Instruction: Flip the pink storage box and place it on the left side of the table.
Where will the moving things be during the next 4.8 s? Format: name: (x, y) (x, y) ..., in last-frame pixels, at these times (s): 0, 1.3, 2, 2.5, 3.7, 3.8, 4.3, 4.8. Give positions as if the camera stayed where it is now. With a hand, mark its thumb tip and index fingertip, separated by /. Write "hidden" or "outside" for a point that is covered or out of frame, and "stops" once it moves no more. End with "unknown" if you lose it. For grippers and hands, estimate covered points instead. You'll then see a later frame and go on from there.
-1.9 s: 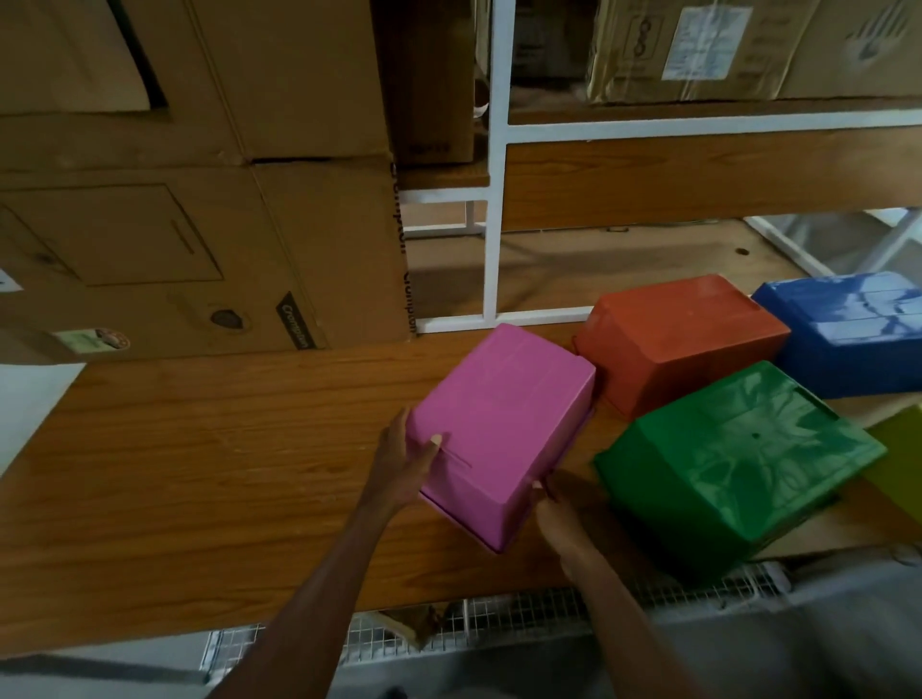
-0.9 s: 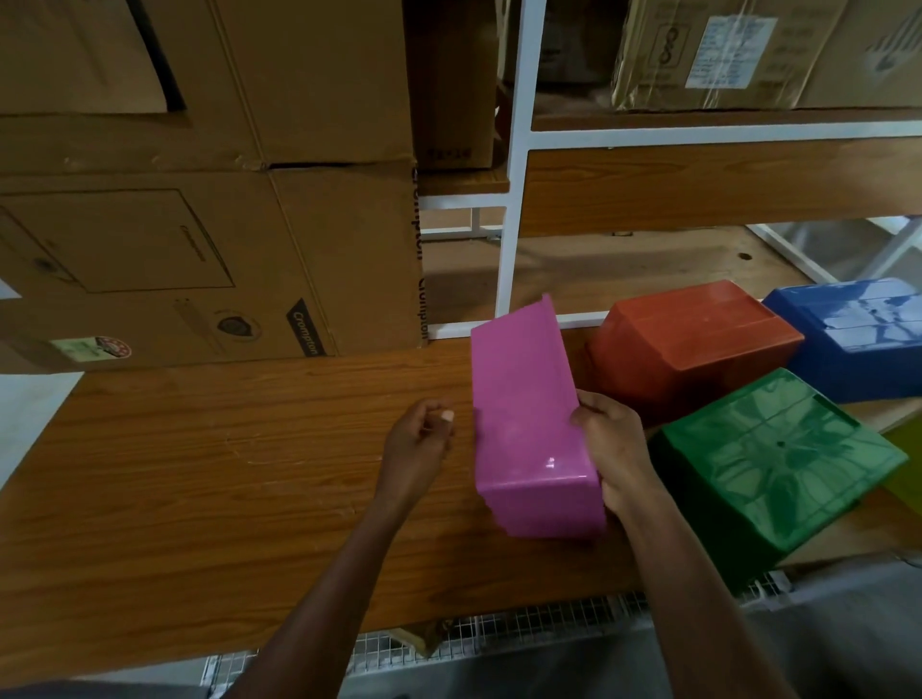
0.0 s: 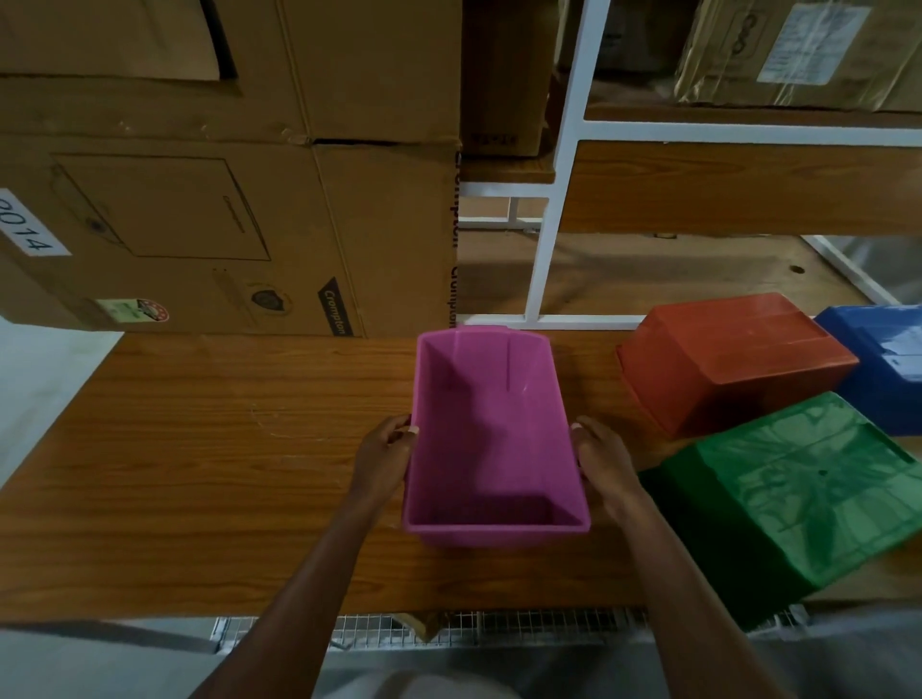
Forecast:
pink storage box: (491, 435) (256, 480) (157, 423) (151, 410) (145, 405) (144, 406) stops
left hand: (413, 433)/(423, 422) (22, 555)/(51, 513) outside outside outside outside outside (47, 430)/(72, 420)
right hand: (575, 428)/(575, 419) (272, 470)/(270, 454) (154, 401)/(167, 390) (107, 402)/(122, 385) (79, 390)/(117, 378) (81, 389)/(118, 378) (86, 409)/(121, 393) (176, 524)/(186, 507)

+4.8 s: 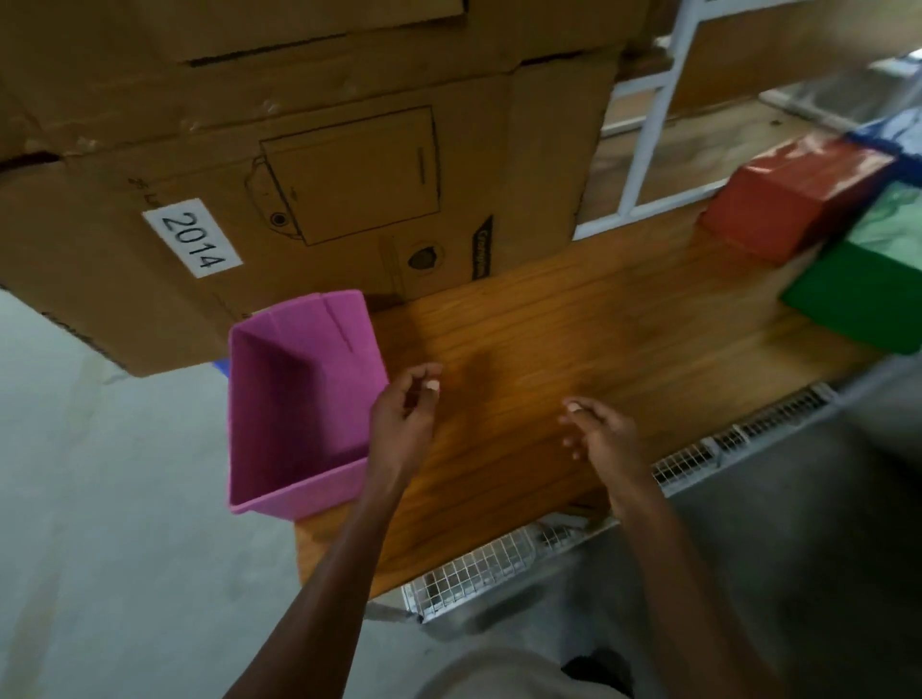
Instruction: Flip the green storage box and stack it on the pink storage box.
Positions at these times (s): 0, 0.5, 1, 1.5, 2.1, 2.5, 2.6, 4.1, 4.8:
green storage box: (864, 274) (864, 274) (864, 274) (859, 279) (862, 285) (887, 276) (893, 279) (817, 313) (755, 343)
left hand: (429, 382)/(439, 368) (690, 393)/(700, 385) (793, 303)/(805, 301) (872, 239)/(846, 224) (891, 251)/(857, 235) (881, 273)/(871, 271) (880, 282)/(877, 279) (836, 268)/(814, 262) (788, 339)/(790, 323)
right hand: (575, 410)/(562, 402) (827, 425)/(812, 424) outside/(908, 345) outside outside outside outside outside (902, 286)/(881, 287)

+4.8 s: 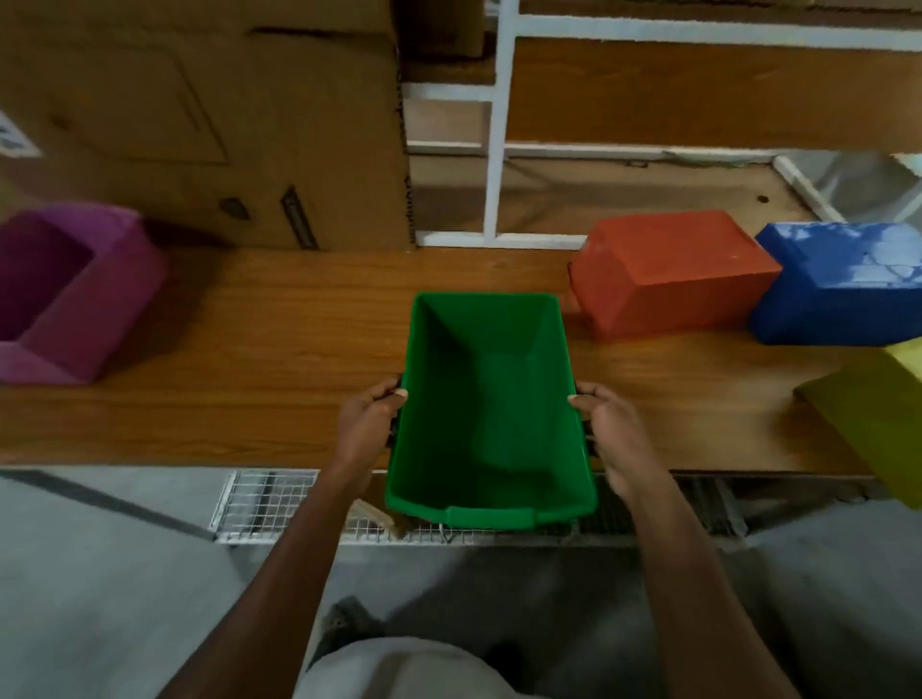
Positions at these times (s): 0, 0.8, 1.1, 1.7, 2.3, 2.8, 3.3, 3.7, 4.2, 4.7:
green storage box: (490, 409) (112, 323) (51, 264) outside outside (24, 252) (42, 268) (52, 270) (65, 271) (65, 271)
left hand: (402, 399)/(418, 384) outside outside outside outside outside outside outside outside outside
right hand: (574, 400)/(559, 392) (191, 286)/(184, 281) (115, 216)/(107, 213) (24, 172)/(21, 167) (9, 199)/(32, 193) (33, 226)/(40, 226) (48, 247)/(47, 246) (54, 252)/(55, 253) (36, 254)/(36, 248) (31, 296)/(46, 291)

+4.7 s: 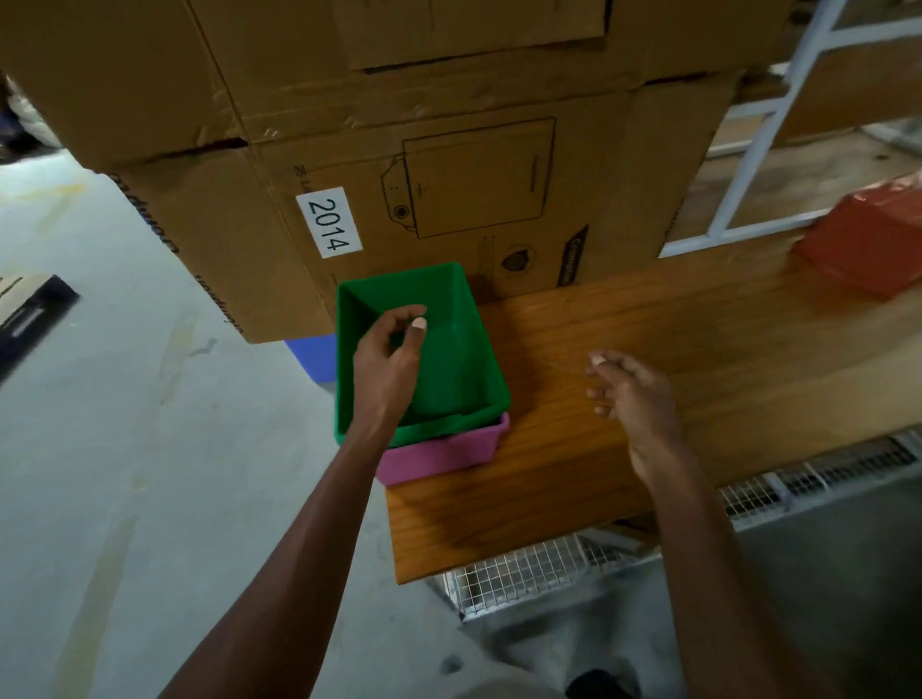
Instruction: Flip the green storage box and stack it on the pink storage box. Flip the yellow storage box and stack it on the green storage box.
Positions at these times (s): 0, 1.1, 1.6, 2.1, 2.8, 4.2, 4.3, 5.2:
left hand: (413, 319)/(422, 309) (914, 407)/outside outside outside outside outside outside outside
right hand: (601, 361)/(589, 355) outside outside outside outside outside outside outside

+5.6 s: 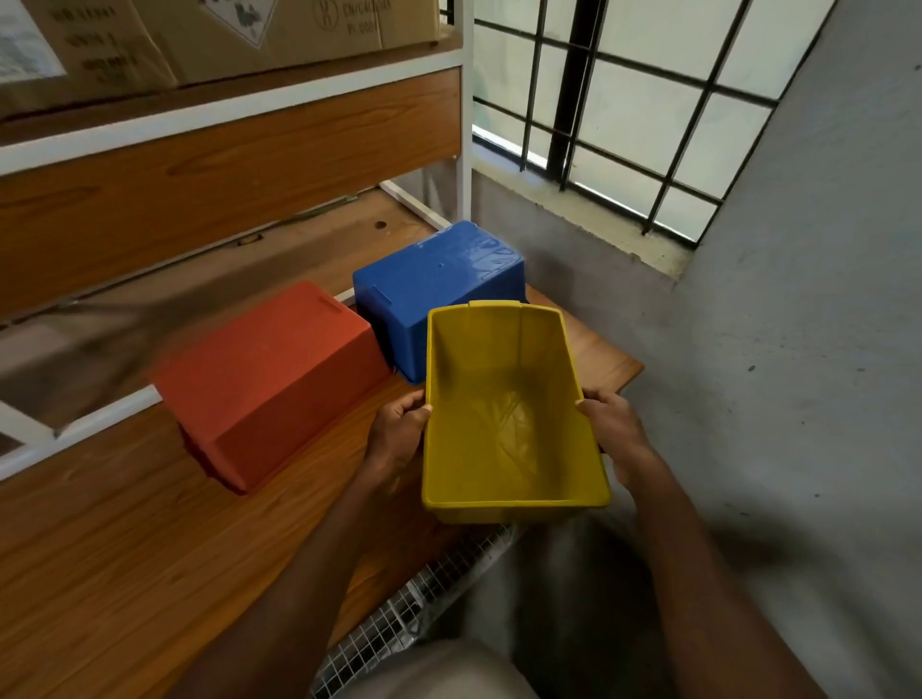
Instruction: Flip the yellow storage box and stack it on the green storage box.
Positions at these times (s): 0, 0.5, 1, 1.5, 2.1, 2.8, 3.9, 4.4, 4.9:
yellow storage box: (509, 411) (456, 459) (233, 693) outside outside hidden outside outside outside
left hand: (431, 403)/(437, 384) (366, 510)/(364, 488) outside unknown
right hand: (579, 403)/(565, 397) (540, 432)/(527, 427) (297, 610)/(278, 603) outside outside unknown

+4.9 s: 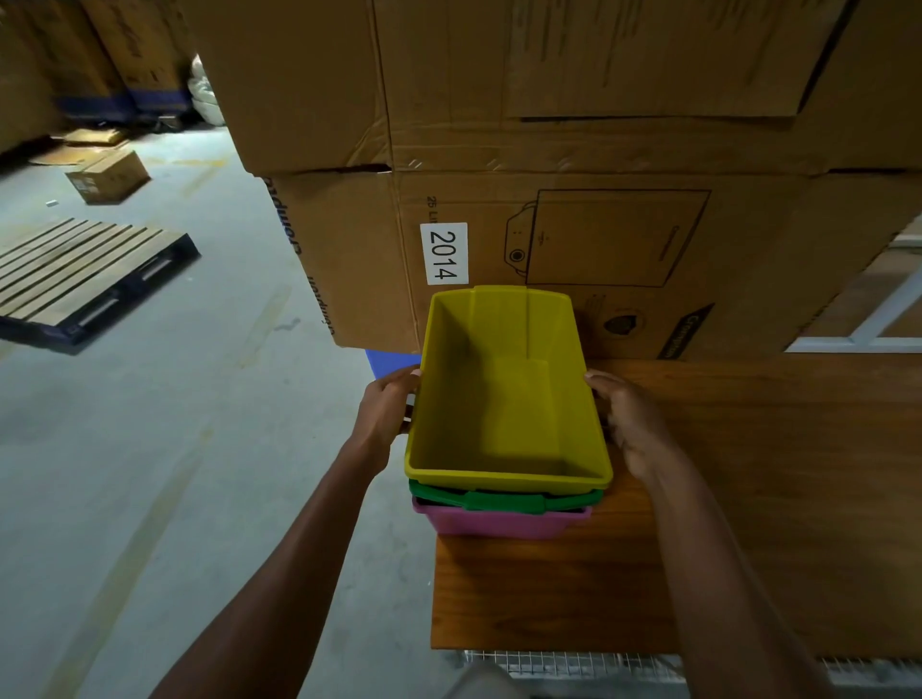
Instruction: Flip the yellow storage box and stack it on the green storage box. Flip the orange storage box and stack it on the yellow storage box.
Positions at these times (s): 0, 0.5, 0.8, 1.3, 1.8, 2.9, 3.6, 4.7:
left hand: (415, 374)/(432, 375) (412, 369)/(420, 366) (440, 335)/(442, 329) (669, 481)/(686, 486) outside outside outside outside
right hand: (588, 377)/(577, 377) (594, 384)/(585, 381) (636, 399)/(631, 386) (801, 618)/(790, 594) outside outside outside outside

